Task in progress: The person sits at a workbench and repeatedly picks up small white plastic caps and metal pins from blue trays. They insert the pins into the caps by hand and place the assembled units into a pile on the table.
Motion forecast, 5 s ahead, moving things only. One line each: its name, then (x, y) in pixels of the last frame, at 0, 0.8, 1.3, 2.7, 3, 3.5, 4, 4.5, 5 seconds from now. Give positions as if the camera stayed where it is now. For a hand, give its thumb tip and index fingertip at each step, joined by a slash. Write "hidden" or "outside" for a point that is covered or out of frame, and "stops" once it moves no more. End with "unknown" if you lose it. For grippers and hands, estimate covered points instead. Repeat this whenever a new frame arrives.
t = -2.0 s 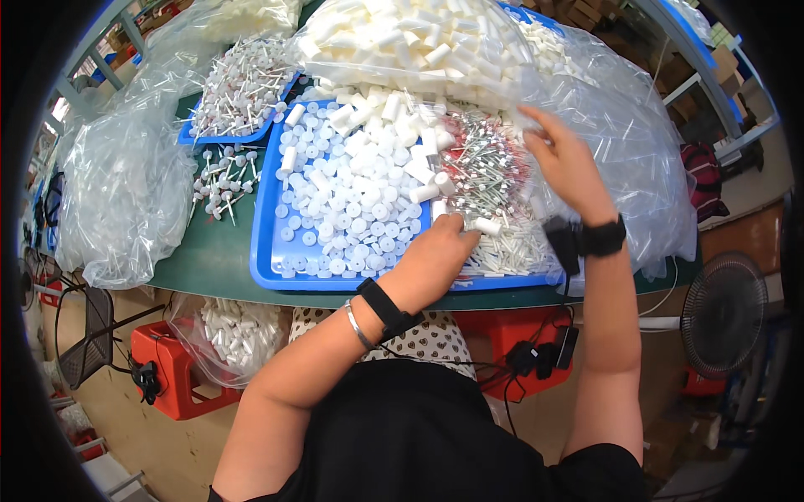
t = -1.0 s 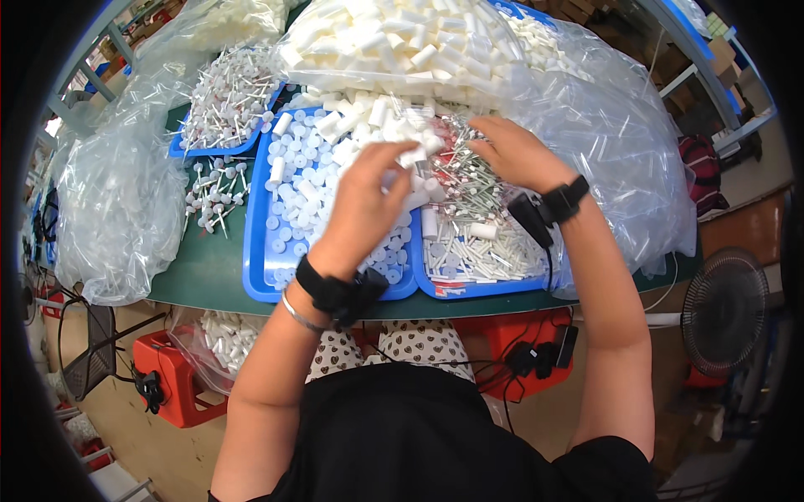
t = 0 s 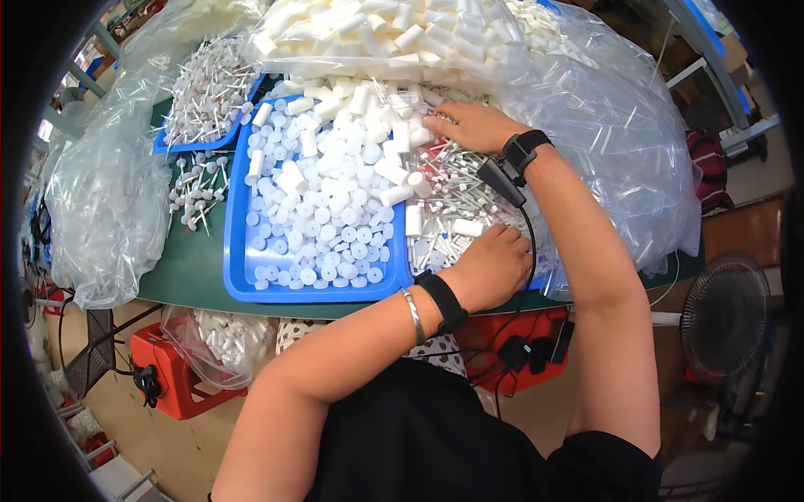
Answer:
metal pin with red tip: hidden hidden hidden hidden hidden hidden (441, 202) (476, 235) (446, 251)
left hand: (521, 276)/(522, 264) (513, 290)/(526, 271) (476, 299)/(486, 278) (447, 264)/(457, 246) (327, 247)/(328, 230) (328, 259)/(332, 243) (350, 263)/(347, 256) (344, 260)/(345, 252) (335, 228)/(341, 223)
right hand: (428, 124)/(439, 110) (451, 110)/(454, 99) (428, 111)/(437, 92) (500, 190)/(505, 183) (481, 212)/(489, 201) (443, 228)/(450, 213) (443, 204)/(453, 208) (465, 245)/(466, 233) (447, 263)/(448, 259)

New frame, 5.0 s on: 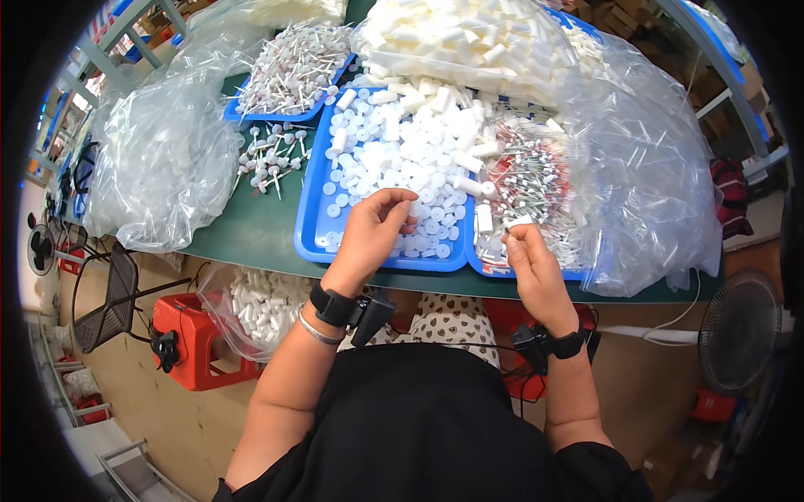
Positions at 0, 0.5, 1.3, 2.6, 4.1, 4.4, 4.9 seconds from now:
small white plastic cap: hidden (437, 236) (446, 245) (441, 236) (368, 184) hidden hidden
metal pin with red tip: (509, 233) (467, 255) (473, 255) (467, 250) hidden hidden hidden
left hand: (412, 204)/(416, 202) (419, 222)/(444, 229) (435, 239)/(450, 236) (428, 230)/(443, 227) (359, 190)/(368, 180) (291, 165)/(292, 160) (431, 239)/(434, 224)
right hand: (510, 243)/(509, 242) (477, 266)/(481, 263) (483, 263)/(490, 258) (505, 244)/(511, 244) (511, 233)/(505, 218) (546, 217)/(545, 208) (505, 213)/(507, 208)

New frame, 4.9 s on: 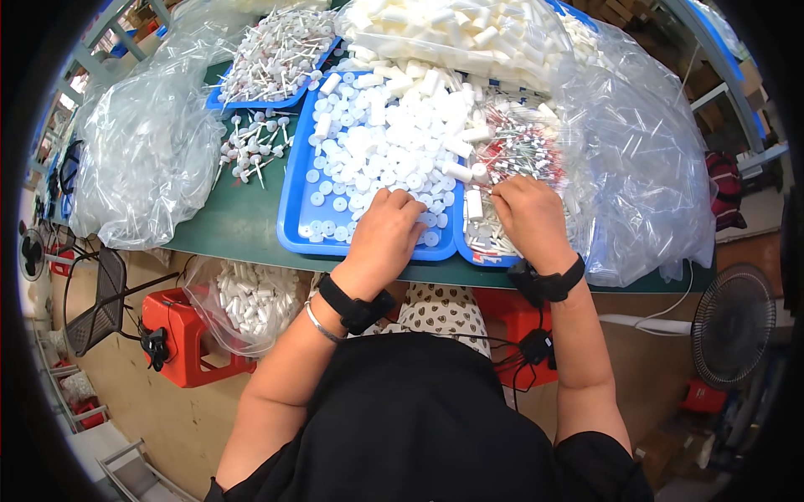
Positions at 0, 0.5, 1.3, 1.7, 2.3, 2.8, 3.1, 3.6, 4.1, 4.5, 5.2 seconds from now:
small white plastic cap: hidden hidden (440, 228) (443, 229) (462, 242) (423, 211) (413, 216) (442, 217) (439, 220) (457, 235) hidden
metal pin with red tip: hidden (521, 191) (470, 239) (469, 242) (469, 244) (449, 231) (437, 233) (471, 232) (468, 234) (468, 242) hidden
left hand: (419, 227)/(423, 211) (427, 212)/(428, 199) (424, 221)/(446, 226) (430, 224)/(447, 228) (451, 239)/(466, 240) (410, 211)/(425, 204) (401, 212)/(416, 208) (427, 213)/(442, 206) (428, 216)/(440, 210) (448, 241)/(459, 226) (376, 192)/(375, 178)
right hand: (496, 200)/(498, 195) (519, 197)/(517, 184) (479, 247)/(489, 246) (479, 250)/(486, 247) (470, 251)/(472, 251) (517, 227)/(521, 227) (519, 226)/(521, 229) (497, 248)/(501, 242) (491, 247)/(498, 241) (475, 242)/(465, 247) (502, 209)/(502, 206)

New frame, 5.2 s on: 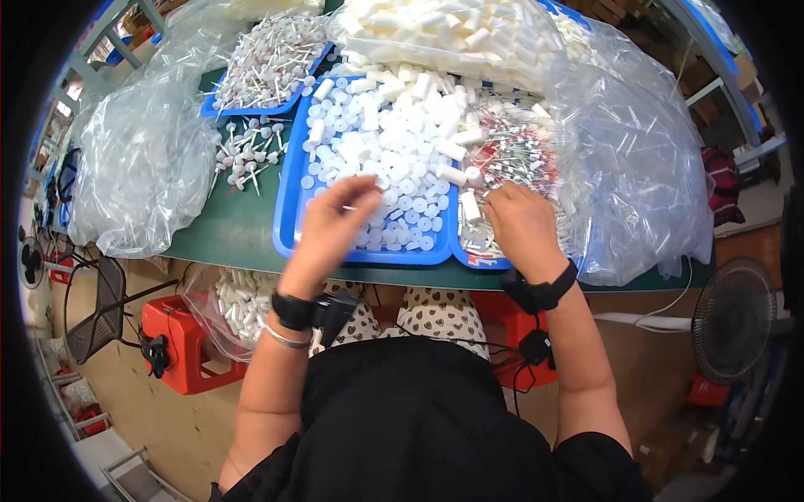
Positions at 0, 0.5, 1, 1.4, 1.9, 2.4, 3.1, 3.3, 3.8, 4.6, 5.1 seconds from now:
small white plastic cap: hidden hidden (436, 235) (447, 246) (449, 246) (451, 248) (412, 231) (416, 230) (409, 226) stops
metal pin with red tip: hidden hidden (520, 217) (505, 233) (466, 253) (457, 253) (438, 249) (443, 247) (438, 239) (437, 230) (437, 231)
left hand: (370, 198)/(368, 183) (410, 234)/(413, 223) (431, 221)/(438, 223) (433, 230)/(455, 235) (443, 237)/(455, 237) (445, 246)/(460, 240) (406, 221)/(428, 219) (409, 222)/(429, 219) (402, 218)/(418, 212) (403, 215)/(416, 205) (404, 215)/(418, 206)
right hand: (497, 211)/(496, 208) (506, 206)/(505, 204) (531, 212)/(525, 206) (513, 230)/(508, 224) (481, 255)/(481, 248) (466, 259)/(466, 250) (472, 235)/(466, 227) (474, 235)/(468, 227) (475, 226)/(470, 221) (469, 239)/(471, 231) (467, 238)/(470, 230)

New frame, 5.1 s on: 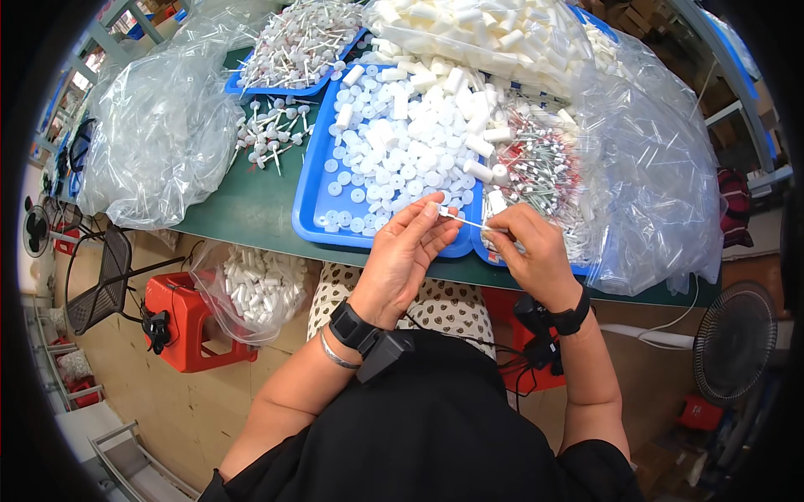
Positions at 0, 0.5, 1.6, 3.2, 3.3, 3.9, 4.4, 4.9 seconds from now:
small white plastic cap: (441, 210) (458, 220) (233, 175) stops
metal pin with red tip: (467, 222) (468, 233) (224, 183) stops
small white plastic cap: hidden hidden hidden (471, 237) (472, 237) (478, 240) (461, 226) (456, 221)
metal pin with red tip: hidden hidden (561, 211) (499, 252) (501, 252) (486, 246) (478, 248) (481, 235)
left hand: (430, 205)/(442, 198) (438, 214)/(452, 200) (430, 216)/(438, 208) (459, 226)/(473, 224) (459, 226)/(473, 224) (462, 236)/(480, 236) (445, 216)/(462, 218) (442, 215)/(457, 212)
right hand: (490, 234)/(493, 226) (482, 237)/(469, 238) (553, 217)/(551, 210) (492, 250)/(495, 240) (491, 250)/(494, 241) (486, 252)/(489, 244) (535, 228)/(538, 230) (527, 232)/(530, 232)

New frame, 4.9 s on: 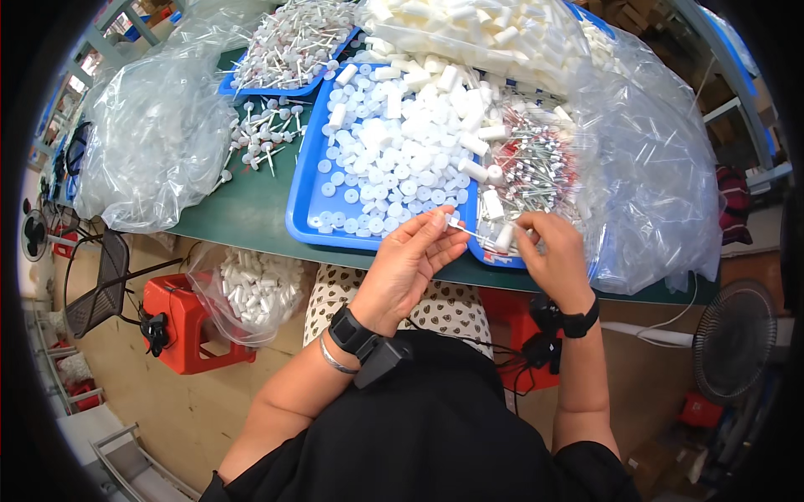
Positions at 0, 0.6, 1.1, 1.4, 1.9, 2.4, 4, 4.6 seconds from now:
small white plastic cap: (451, 221) (469, 228) (283, 123) hidden hidden hidden hidden hidden
metal pin with red tip: (476, 235) (483, 237) (304, 119) hidden hidden hidden hidden hidden
small white plastic cap: hidden hidden hidden hidden hidden (406, 194) (473, 241) (454, 226)
metal pin with red tip: hidden hidden hidden hidden (543, 191) (509, 218) (478, 246) (478, 241)
left hand: (437, 214)/(452, 211) (458, 227)/(470, 217) (275, 126)/(279, 114) (308, 132)/(287, 111) (404, 212)/(407, 198) (404, 199)/(398, 198) (461, 234)/(476, 238) (441, 218)/(458, 218)
right hand: (524, 232)/(527, 231) (494, 245)/(495, 242) (538, 198)/(538, 189) (541, 196)/(542, 194) (545, 201)/(550, 194) (514, 229)/(520, 225) (480, 252)/(484, 250) (529, 226)/(528, 230)

